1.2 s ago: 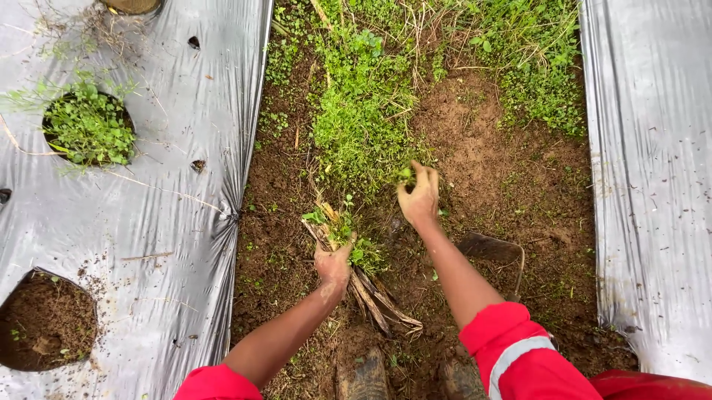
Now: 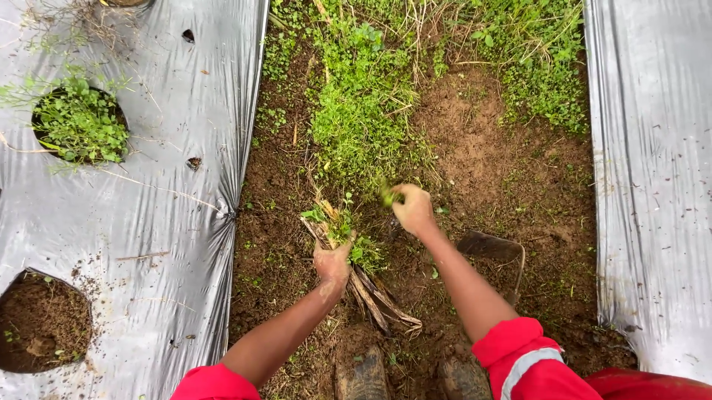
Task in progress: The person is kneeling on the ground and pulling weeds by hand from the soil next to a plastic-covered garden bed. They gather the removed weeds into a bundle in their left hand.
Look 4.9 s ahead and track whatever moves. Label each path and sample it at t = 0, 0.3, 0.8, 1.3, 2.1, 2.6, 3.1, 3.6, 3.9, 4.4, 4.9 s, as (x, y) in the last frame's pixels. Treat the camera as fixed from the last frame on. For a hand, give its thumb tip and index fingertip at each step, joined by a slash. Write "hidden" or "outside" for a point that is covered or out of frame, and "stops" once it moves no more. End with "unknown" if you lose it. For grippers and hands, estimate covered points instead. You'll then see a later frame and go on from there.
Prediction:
bundle of green weeds and dry stalks: (342, 237) (340, 235) (341, 233) (342, 234) (342, 234) (342, 233) (343, 233) (342, 233) (343, 235) (349, 238) (348, 215)
small tuft of green weeds: (389, 196) (387, 181) (373, 187) (370, 220) hidden hidden hidden hidden hidden hidden hidden
left hand: (352, 237)/(319, 239) (351, 238)/(319, 239) (359, 240)/(322, 240) (357, 241)/(319, 241) (361, 237)/(322, 242) (361, 238)/(325, 244) (361, 235)/(328, 242) (362, 236)/(325, 242) (355, 241)/(321, 242) (354, 248)/(322, 241) (363, 220)/(317, 215)
right hand: (395, 205)/(392, 194) (390, 187)/(390, 177) (372, 199)/(379, 183) (378, 224)/(373, 215) (363, 202)/(356, 184) (373, 224)/(365, 210) (366, 208)/(358, 206) (364, 222)/(356, 214) (375, 242)/(372, 232) (375, 263)/(370, 236) (376, 232)/(373, 210)

